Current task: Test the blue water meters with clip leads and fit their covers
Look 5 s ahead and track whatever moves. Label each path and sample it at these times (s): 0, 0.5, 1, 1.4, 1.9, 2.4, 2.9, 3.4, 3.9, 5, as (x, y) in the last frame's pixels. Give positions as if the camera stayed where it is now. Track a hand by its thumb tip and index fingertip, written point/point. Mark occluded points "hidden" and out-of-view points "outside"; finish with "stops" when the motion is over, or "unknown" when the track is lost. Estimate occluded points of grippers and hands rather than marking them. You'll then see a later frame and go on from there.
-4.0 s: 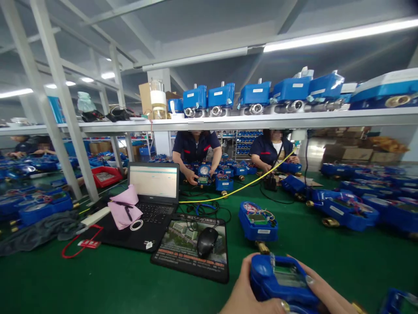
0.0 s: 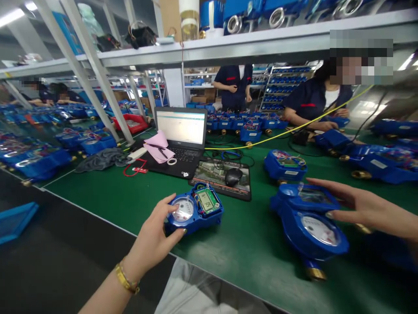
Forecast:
blue meter cover with clear window: (300, 195) (293, 198) (208, 187) (204, 187) (205, 190) (209, 192) (209, 195) (210, 192) (210, 189) (244, 194)
blue water meter with dial and LCD: (194, 210) (205, 217) (204, 215) (202, 210) (203, 210) (206, 206) (207, 207) (206, 216) stops
left hand: (179, 226)/(180, 212) (201, 239)/(197, 226) (197, 232)/(190, 214) (191, 196)/(181, 179) (196, 195)/(189, 179) (202, 200)/(196, 180) (205, 204)/(194, 184) (206, 208)/(202, 188) (206, 203)/(204, 188) (193, 200)/(193, 191)

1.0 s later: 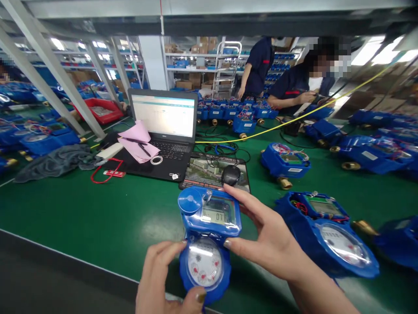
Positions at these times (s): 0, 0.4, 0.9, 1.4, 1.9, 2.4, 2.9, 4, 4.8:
blue meter cover with clear window: (210, 210) (203, 211) (204, 213) (209, 217) (210, 220) (209, 213) (210, 208) (250, 202) (242, 228)
blue water meter with dial and LCD: (206, 249) (204, 244) (205, 241) (208, 236) (210, 236) (209, 248) (207, 250) stops
left hand: (199, 286)/(185, 248) (186, 222)/(169, 193) (193, 218)/(181, 191) (202, 226)/(190, 192) (206, 229)/(187, 195) (207, 234)/(198, 201) (206, 226)/(202, 202) (189, 225)/(188, 210) (192, 229)/(193, 233)
right hand: (225, 238)/(224, 187) (220, 230)/(216, 187) (226, 231)/(215, 189) (224, 235)/(220, 191) (222, 239)/(224, 192) (223, 235)/(224, 195) (223, 228)/(222, 191) (253, 212)/(263, 197) (217, 220)/(215, 188)

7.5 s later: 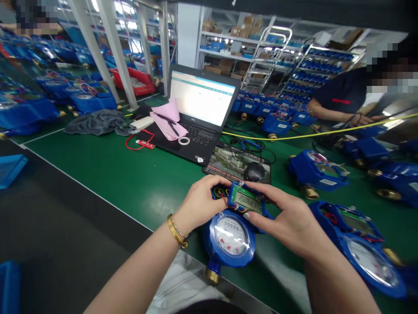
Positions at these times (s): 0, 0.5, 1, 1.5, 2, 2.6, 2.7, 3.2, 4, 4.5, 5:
left hand: (227, 201)/(232, 186) (225, 196)/(230, 184) (226, 202)/(229, 187) (229, 210)/(232, 175) (231, 200)/(234, 179) (237, 203)/(232, 179) (237, 201)/(231, 178) (240, 204)/(233, 179) (235, 201)/(237, 179) (239, 201)/(239, 181) (242, 203)/(243, 182)
right hand: (248, 208)/(245, 183) (259, 214)/(252, 184) (254, 213)/(251, 188) (258, 211)/(251, 185) (264, 208)/(257, 184) (266, 203)/(262, 206) (265, 205)/(259, 207) (266, 209)/(261, 209) (265, 209)/(259, 191) (261, 209)/(253, 195) (259, 212)/(254, 196)

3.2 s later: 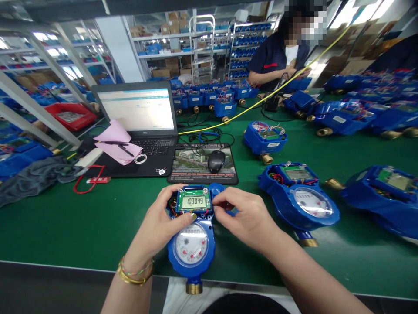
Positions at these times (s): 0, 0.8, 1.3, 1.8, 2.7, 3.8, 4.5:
blue meter cover with clear window: (222, 194) (222, 194) (222, 194) (222, 194) (222, 194) (204, 199) (186, 203)
left hand: (194, 212)/(186, 187) (191, 210)/(189, 186) (193, 209)/(191, 187) (194, 211)/(193, 188) (186, 207)/(194, 187) (192, 227)/(178, 186) (184, 228)/(171, 185)
right hand: (219, 205)/(214, 208) (215, 207)/(206, 192) (213, 208)/(203, 198) (215, 210)/(205, 198) (217, 208)/(206, 190) (223, 214)/(210, 176) (209, 214)/(189, 180)

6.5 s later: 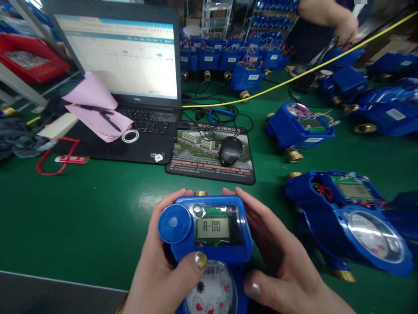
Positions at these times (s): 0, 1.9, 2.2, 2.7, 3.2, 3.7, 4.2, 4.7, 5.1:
blue meter cover with clear window: (206, 229) (219, 296) (209, 256) (189, 206) (189, 205) (192, 205) (196, 208) (199, 210) (202, 212)
blue water meter with dial and LCD: (209, 276) (220, 308) (220, 309) (199, 259) (201, 264) (201, 263) (203, 257) (205, 253) (210, 236)
right hand: (244, 280)/(238, 194) outside/(272, 226) (284, 273)/(256, 201) (237, 217)/(228, 189) (242, 244)/(227, 233) (238, 255)/(220, 238) (227, 237)/(237, 181) (224, 240)/(229, 192) (227, 244)/(233, 196)

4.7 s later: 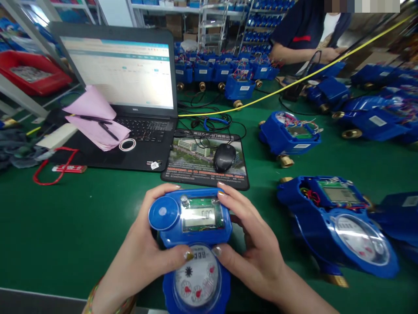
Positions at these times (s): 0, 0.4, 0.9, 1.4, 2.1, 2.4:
blue meter cover with clear window: (192, 217) (195, 217) (192, 221) (190, 202) hidden outside
blue water meter with dial and LCD: (196, 260) (200, 243) (196, 251) (201, 248) outside outside
left hand: (196, 242)/(177, 190) (204, 245)/(185, 189) (193, 243)/(177, 189) (200, 229)/(171, 185) unknown
right hand: (216, 247)/(219, 199) (218, 251)/(223, 204) (210, 260)/(227, 191) (229, 202)/(216, 176) unknown

